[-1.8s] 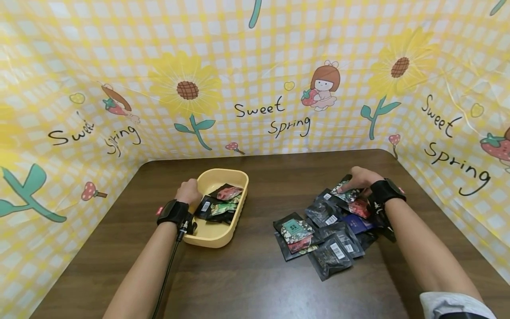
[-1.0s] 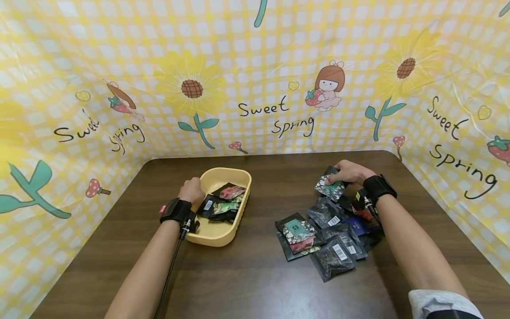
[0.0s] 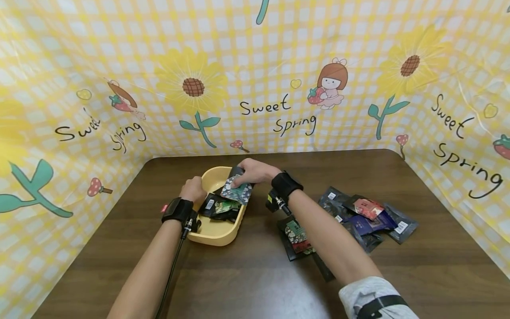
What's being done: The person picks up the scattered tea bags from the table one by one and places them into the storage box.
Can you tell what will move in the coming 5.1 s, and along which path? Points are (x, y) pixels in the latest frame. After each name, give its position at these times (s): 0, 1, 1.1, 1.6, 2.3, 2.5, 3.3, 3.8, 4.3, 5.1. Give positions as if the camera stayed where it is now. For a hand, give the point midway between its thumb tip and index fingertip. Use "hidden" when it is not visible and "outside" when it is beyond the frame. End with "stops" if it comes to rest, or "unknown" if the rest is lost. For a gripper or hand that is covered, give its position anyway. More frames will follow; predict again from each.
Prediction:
green floral tea bag: (237, 187) (225, 208) stops
black tea bag with barcode: (400, 225) (400, 225) (400, 225) (400, 225) (400, 225) (398, 226) (398, 222) (389, 201) (341, 175) (267, 174)
right hand: (231, 182) (274, 173) (288, 175) (345, 185) (381, 208) (380, 212) (380, 217) (374, 197) (331, 174) (256, 172)

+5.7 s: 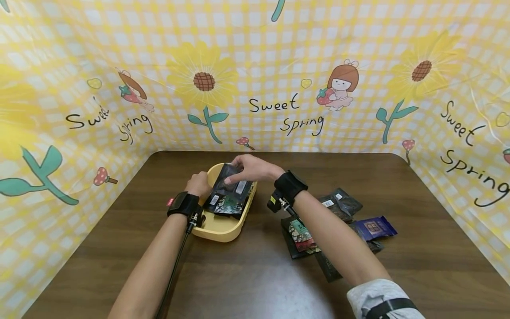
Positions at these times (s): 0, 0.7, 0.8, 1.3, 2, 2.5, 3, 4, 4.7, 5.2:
black tea bag with barcode: (233, 183) (224, 199) (224, 199) (224, 199) (224, 199) (224, 199) (224, 199) (224, 199) (224, 199) hidden
red and black tea bag: (331, 206) (331, 206) (331, 206) (331, 206) (339, 213) (340, 212) (341, 211) (275, 183) (238, 186) (232, 197)
right hand: (222, 173) (262, 176) (271, 180) (309, 193) (323, 209) (327, 206) (331, 205) (264, 180) (228, 179) (256, 175)

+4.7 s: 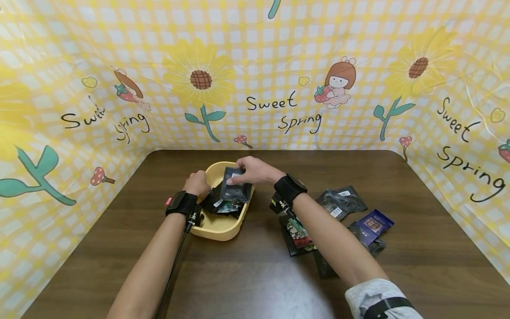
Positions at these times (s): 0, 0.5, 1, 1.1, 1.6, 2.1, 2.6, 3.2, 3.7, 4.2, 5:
red and black tea bag: (236, 184) (230, 196) (230, 196) (230, 196) (230, 196) (230, 196) (230, 196) (230, 196) (230, 196) (230, 196) hidden
black tea bag with barcode: (325, 210) (325, 210) (325, 210) (325, 210) (325, 210) (330, 210) (331, 208) (333, 206) (318, 190) (260, 182) (229, 187)
right hand: (226, 178) (254, 173) (287, 182) (293, 184) (316, 196) (319, 201) (316, 201) (318, 201) (302, 186) (247, 177) (228, 161)

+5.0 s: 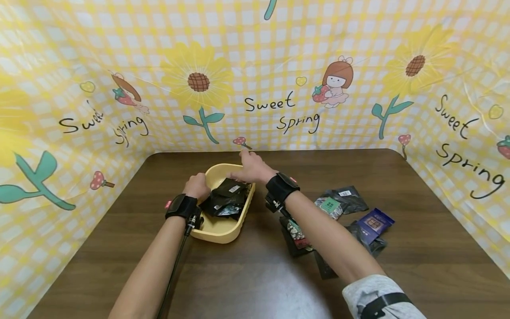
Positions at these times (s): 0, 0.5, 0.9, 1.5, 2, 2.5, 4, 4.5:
green floral tea bag: (293, 229) (293, 229) (293, 229) (300, 226) (300, 226) (297, 219) (229, 180) (228, 197)
right hand: (227, 163) (251, 170) (278, 194) (291, 216) (288, 222) (281, 217) (219, 173) (244, 172)

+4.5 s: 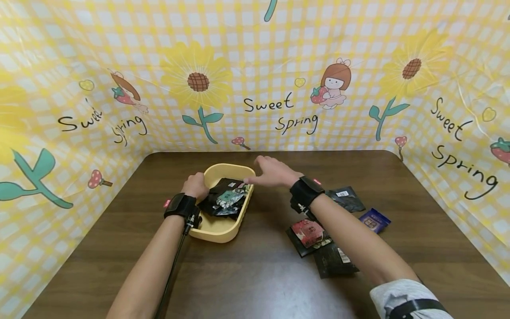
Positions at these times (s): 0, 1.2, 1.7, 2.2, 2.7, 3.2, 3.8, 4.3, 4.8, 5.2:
green floral tea bag: hidden (324, 208) (324, 207) (325, 206) (326, 204) (324, 201) (280, 179) (237, 178) (230, 184) (230, 184)
right hand: (243, 172) (315, 198) (313, 198) (313, 200) (315, 198) (313, 194) (270, 171) (229, 170) (228, 165) (247, 171)

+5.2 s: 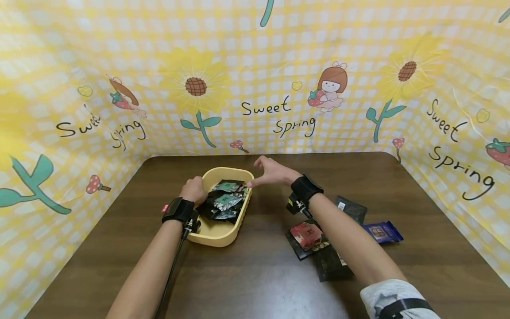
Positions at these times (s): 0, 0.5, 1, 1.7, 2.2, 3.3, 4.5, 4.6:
black tea bag with barcode: (351, 210) (351, 210) (349, 210) (352, 207) (351, 207) (270, 184) (226, 194) (226, 194)
right hand: (245, 174) (295, 183) (336, 204) (338, 207) (337, 204) (258, 181) (229, 177) (239, 182)

